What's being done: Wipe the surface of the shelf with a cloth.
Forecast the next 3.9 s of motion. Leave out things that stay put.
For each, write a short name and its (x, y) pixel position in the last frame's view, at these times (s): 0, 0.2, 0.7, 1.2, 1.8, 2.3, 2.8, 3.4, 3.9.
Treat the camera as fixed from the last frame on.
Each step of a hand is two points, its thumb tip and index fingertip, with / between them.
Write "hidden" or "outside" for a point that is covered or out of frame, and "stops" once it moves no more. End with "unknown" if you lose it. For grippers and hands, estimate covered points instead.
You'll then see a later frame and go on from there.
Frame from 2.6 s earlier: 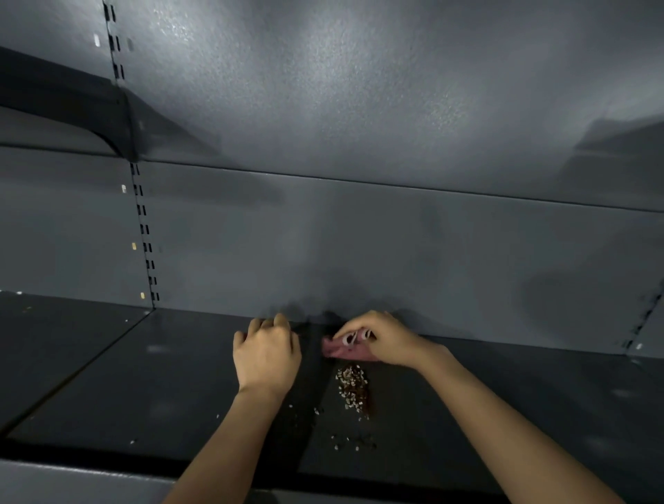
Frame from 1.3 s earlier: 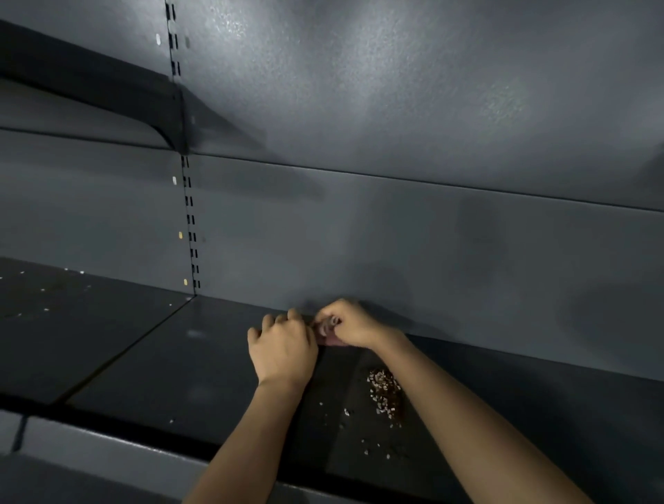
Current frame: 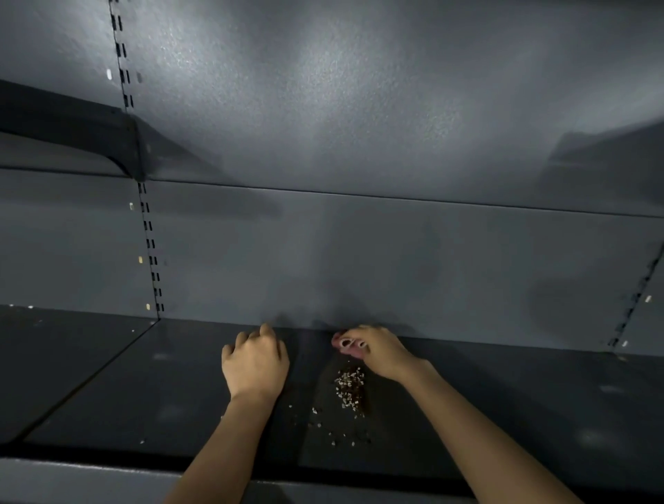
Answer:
pink cloth: (350, 345) (343, 368) (381, 351) (364, 349) (355, 446) (277, 413) (405, 382) (284, 360) (299, 351)
pile of crumbs: (350, 388) (348, 394) (343, 401) (343, 401) (335, 403) (321, 400) (305, 397) (244, 410) (169, 423)
left hand: (272, 341)/(269, 347) (272, 341)/(267, 344) (274, 341)/(271, 345) (293, 352)/(291, 350) (245, 384)/(245, 377) (237, 382)/(239, 377) (213, 370)/(217, 364) (203, 366)/(208, 367) (206, 371)/(209, 367)
right hand: (354, 351)/(341, 334) (339, 376)/(331, 363) (382, 354)/(377, 344) (368, 352)/(370, 349) (363, 410)/(382, 400) (299, 380)/(322, 366) (406, 371)/(420, 376) (280, 357)/(285, 378) (297, 354)/(306, 360)

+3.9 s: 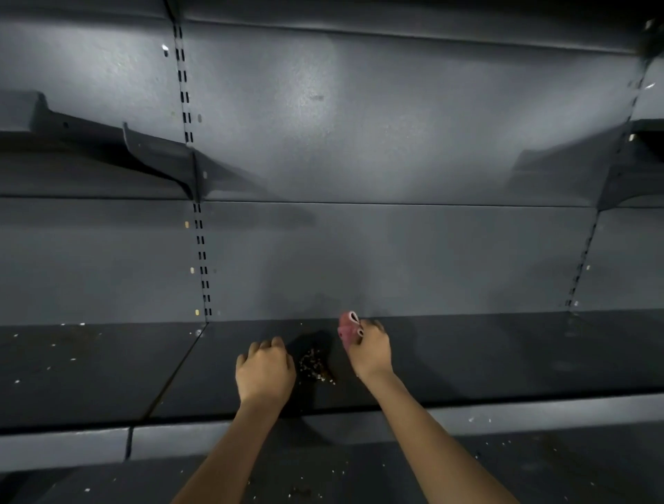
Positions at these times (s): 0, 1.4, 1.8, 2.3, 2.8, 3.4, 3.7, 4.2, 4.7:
pink cloth: (349, 328) (353, 377) (321, 377) (301, 394) (313, 381) (281, 388) (273, 375) (269, 381) (302, 392)
left hand: (284, 349)/(281, 348) (275, 352)/(273, 350) (260, 354)/(257, 354) (256, 357)/(254, 355) (252, 356)/(253, 360) (232, 354)/(237, 355) (223, 351)/(227, 353) (219, 351)/(224, 361) (229, 352)/(229, 359)
right hand: (348, 330)/(354, 335) (347, 382)/(350, 372) (326, 382)/(320, 380) (303, 396)/(295, 385) (316, 388)/(306, 372) (274, 395)/(274, 385) (262, 383)/(271, 377) (260, 382)/(266, 375) (320, 386)/(292, 384)

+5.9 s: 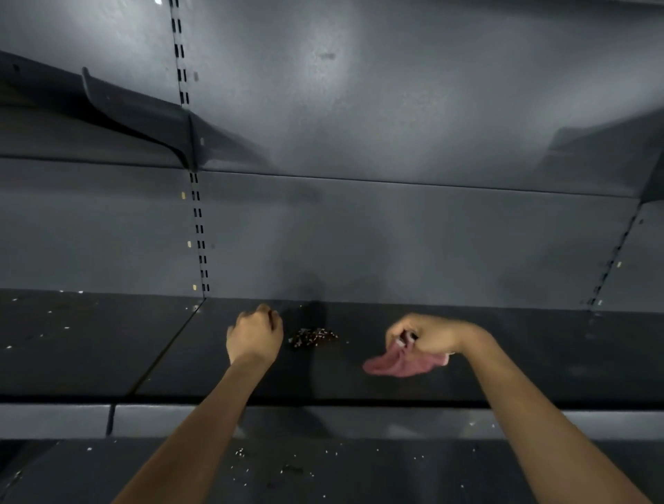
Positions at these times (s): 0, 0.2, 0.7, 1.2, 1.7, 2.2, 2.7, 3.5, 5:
pink cloth: (403, 360) (378, 363) (392, 312) (359, 299) (352, 301) (428, 327) (393, 305) (377, 308) (315, 290)
left hand: (271, 311)/(269, 322) (276, 313)/(273, 320) (271, 313)/(267, 319) (276, 304)/(273, 311) (266, 305)/(258, 314) (337, 310)/(328, 318) (322, 316)/(315, 319) (352, 310)/(346, 311) (246, 311)/(248, 311)
right hand: (415, 352)/(393, 359) (388, 361)/(371, 367) (390, 308)/(399, 316) (358, 291)/(367, 300) (348, 294)/(357, 303) (433, 325)/(439, 322) (392, 296)/(396, 301) (387, 317)/(385, 302) (318, 296)/(320, 292)

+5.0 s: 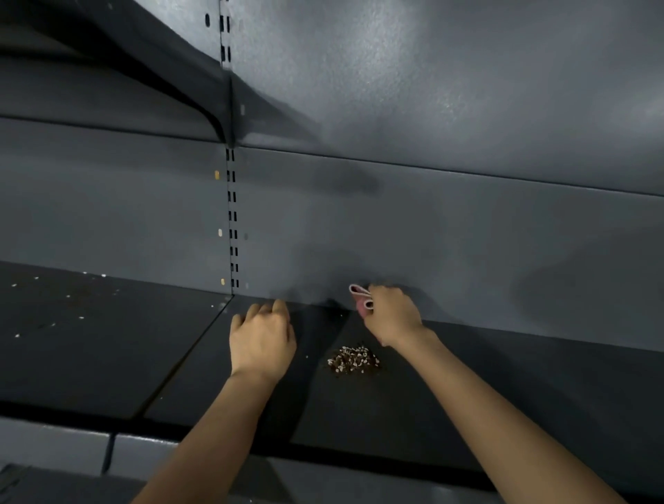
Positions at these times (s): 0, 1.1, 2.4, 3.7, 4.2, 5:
pink cloth: (362, 300) (335, 296) (391, 308) (333, 316) (305, 344) (304, 335)
pile of crumbs: (354, 360) (354, 360) (354, 360) (354, 360) (268, 365) (247, 366)
left hand: (280, 320)/(282, 320) (278, 325)/(279, 328) (262, 332)/(266, 333) (221, 332)/(228, 333) (226, 339)/(235, 338) (199, 328)/(211, 329)
right hand: (365, 309)/(368, 303) (336, 295)/(332, 295) (399, 306)/(387, 313) (333, 325)/(335, 322) (307, 356)/(320, 341) (302, 341)/(312, 345)

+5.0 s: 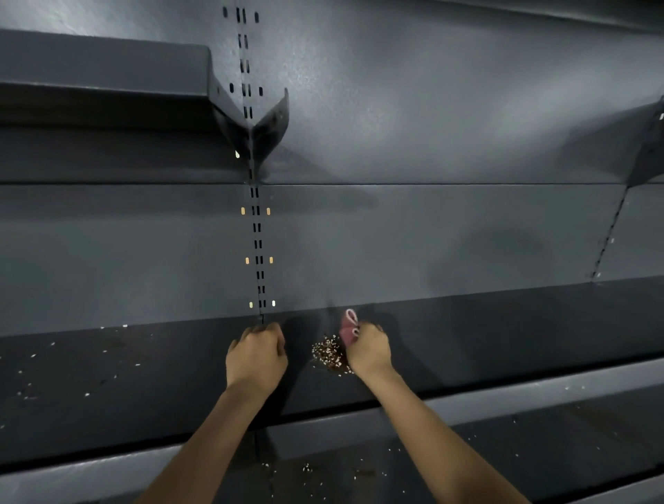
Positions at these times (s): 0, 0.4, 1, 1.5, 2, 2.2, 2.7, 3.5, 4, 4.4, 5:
pink cloth: (349, 327) (357, 311) (335, 315) (359, 338) (306, 343) (273, 393) (288, 370) (383, 314) (349, 291) (342, 312) (319, 318)
left hand: (272, 340)/(279, 339) (255, 342)/(263, 341) (253, 344)/(261, 343) (253, 346)/(263, 344) (243, 345)/(248, 339) (233, 345)/(241, 336) (237, 345)/(243, 337) (264, 325)/(273, 319) (257, 315)/(265, 310) (258, 316)/(265, 312) (246, 313)/(250, 312)
right hand: (350, 331)/(355, 334) (357, 313)/(363, 314) (336, 317)/(330, 315) (360, 339)/(368, 335) (308, 350)/(300, 340) (277, 398)/(260, 387) (301, 375)/(275, 371) (375, 307)/(378, 314) (345, 293)/(345, 291) (338, 314)/(330, 312) (318, 311)/(306, 311)

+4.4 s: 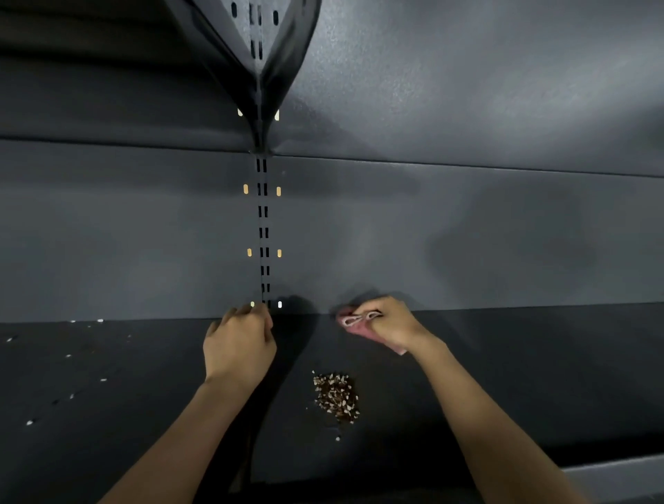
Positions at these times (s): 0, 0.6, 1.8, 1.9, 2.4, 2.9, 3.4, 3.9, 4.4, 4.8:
pink cloth: (363, 325) (335, 331) (279, 311) (267, 325) (260, 331) (260, 352) (296, 326) (329, 307) (334, 333) (292, 328)
left hand: (258, 325)/(268, 320) (243, 321)/(249, 318) (224, 324)/(227, 321) (226, 322)/(224, 318) (220, 323)/(221, 318) (218, 324)/(221, 317) (225, 324)/(228, 318) (227, 327)/(233, 321) stops
right hand: (358, 327)/(349, 323) (334, 323)/(319, 322) (294, 307)/(273, 310) (286, 326)/(261, 333) (272, 332)/(258, 344) (273, 346)/(260, 362) (311, 321)/(286, 324) (347, 302)/(325, 306) (354, 325)/(332, 330) (305, 328)/(291, 332)

